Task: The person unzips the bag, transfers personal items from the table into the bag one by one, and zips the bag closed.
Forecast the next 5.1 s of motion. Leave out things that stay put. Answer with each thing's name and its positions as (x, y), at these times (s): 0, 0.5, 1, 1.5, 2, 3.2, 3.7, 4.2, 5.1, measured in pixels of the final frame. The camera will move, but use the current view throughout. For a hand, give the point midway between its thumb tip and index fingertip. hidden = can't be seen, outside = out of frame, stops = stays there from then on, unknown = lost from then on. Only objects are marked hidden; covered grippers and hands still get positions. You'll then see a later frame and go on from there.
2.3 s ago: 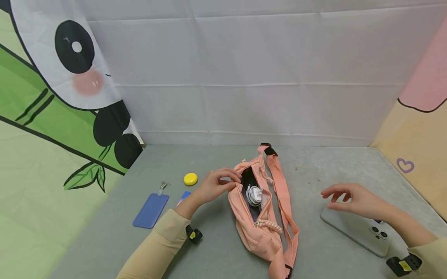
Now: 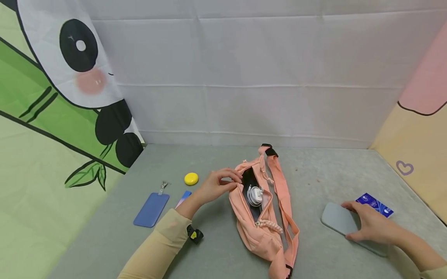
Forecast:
light blue smartphone: (354, 229) (358, 229) (347, 217) (335, 205) (304, 195) (262, 187) (258, 193) (256, 195) (256, 195)
right hand: (334, 221) (338, 212) unknown

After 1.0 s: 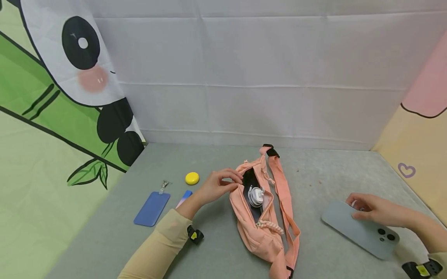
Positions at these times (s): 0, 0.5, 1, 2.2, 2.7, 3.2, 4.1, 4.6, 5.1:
light blue smartphone: (348, 219) (336, 207) (306, 197) (263, 188) (259, 194) (257, 196) (256, 196) (259, 193) (259, 193)

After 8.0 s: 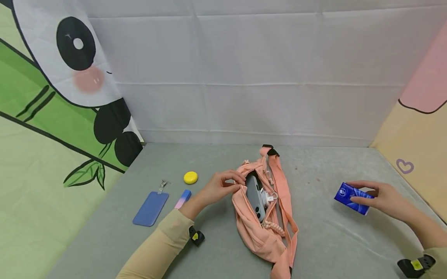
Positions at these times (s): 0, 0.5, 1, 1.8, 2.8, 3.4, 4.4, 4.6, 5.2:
blue tissue pack: (353, 198) (325, 190) (294, 185) (267, 185) (258, 188) (252, 194) (245, 205) stops
right hand: (342, 191) (313, 183) (285, 180) (258, 180) (252, 178) (246, 188) (260, 180) stops

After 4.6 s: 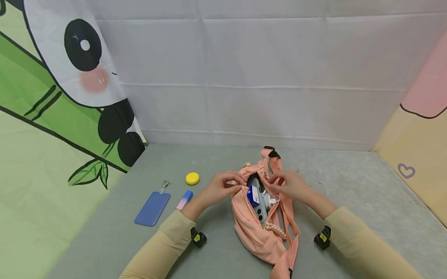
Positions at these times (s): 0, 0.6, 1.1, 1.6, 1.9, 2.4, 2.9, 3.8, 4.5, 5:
left hand: (237, 186) (236, 184) (233, 178) (234, 183) (235, 183) (234, 184) (230, 188) (238, 223) (238, 227) (238, 230)
right hand: (262, 185) (262, 183) (265, 172) (265, 182) (259, 205) (252, 225) (253, 221) (249, 224) stops

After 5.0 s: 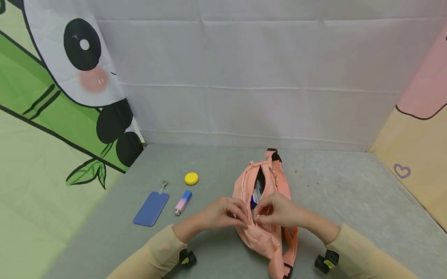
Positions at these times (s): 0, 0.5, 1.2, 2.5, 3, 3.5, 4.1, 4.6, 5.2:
left hand: (241, 225) (242, 225) (241, 227) (249, 231) (250, 227) (243, 193) (248, 193) (252, 192) (255, 192)
right hand: (249, 218) (253, 193) (256, 167) (260, 165) (262, 167) (262, 167) (262, 167) (258, 165) (257, 168)

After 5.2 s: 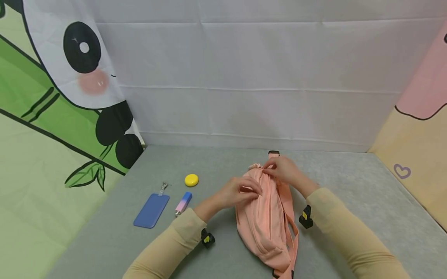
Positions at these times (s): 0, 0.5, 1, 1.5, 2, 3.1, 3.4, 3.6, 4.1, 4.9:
left hand: (254, 195) (242, 179) (246, 161) (254, 164) (251, 165) (246, 166) (244, 176) (243, 182) (243, 182) (241, 196)

